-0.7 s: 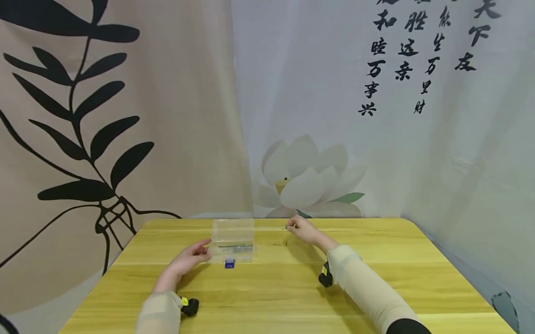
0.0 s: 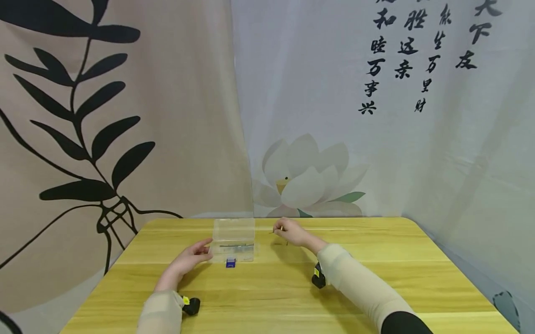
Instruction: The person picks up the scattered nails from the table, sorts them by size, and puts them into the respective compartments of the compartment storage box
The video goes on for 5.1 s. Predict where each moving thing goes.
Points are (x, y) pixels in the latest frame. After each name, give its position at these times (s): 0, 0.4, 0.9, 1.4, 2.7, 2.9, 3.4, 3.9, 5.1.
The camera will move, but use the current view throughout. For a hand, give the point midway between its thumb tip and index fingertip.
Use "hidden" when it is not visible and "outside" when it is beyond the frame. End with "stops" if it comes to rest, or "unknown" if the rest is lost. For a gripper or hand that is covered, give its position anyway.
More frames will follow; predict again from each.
small metal nail: (271, 234) (262, 238) (254, 242) (246, 245) hidden hidden hidden hidden hidden
right hand: (269, 231) (260, 236) (251, 239) (244, 243) (256, 237) (265, 235) (279, 234) (282, 240) (287, 244)

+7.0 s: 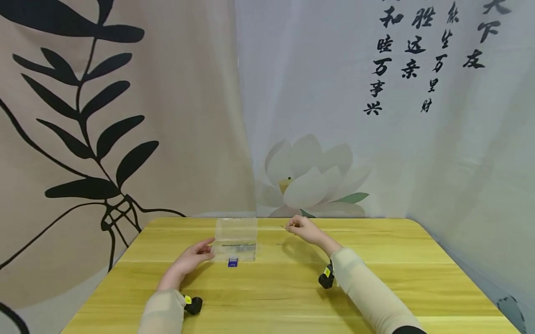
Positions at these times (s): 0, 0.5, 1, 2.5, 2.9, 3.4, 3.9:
small metal nail: (283, 228) (280, 228) (271, 231) (249, 246) (248, 247) hidden hidden
right hand: (282, 228) (279, 229) (268, 232) (246, 248) (247, 247) (264, 234) (275, 238)

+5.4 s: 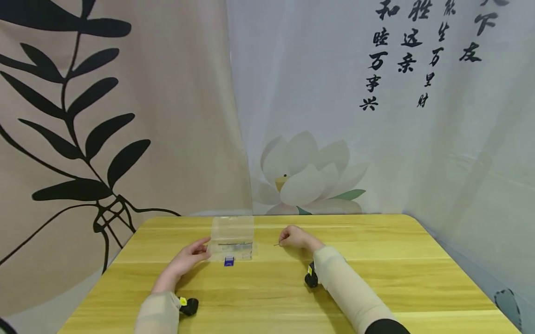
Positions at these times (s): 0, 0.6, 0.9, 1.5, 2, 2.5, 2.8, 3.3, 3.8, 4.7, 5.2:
small metal nail: (277, 245) (279, 243) (278, 241) (278, 238) (281, 234) (278, 227) (275, 226) (268, 231) (256, 239) (247, 244) (247, 245)
right hand: (275, 244) (275, 242) (276, 241) (276, 239) (278, 236) (278, 228) (275, 228) (265, 233) (253, 239) (244, 246) (245, 245)

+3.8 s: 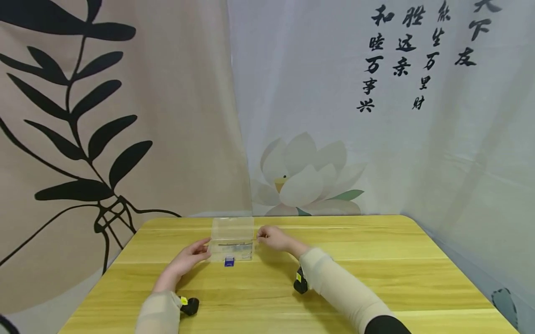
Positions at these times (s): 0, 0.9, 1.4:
right hand: (253, 239) (244, 245) (245, 244)

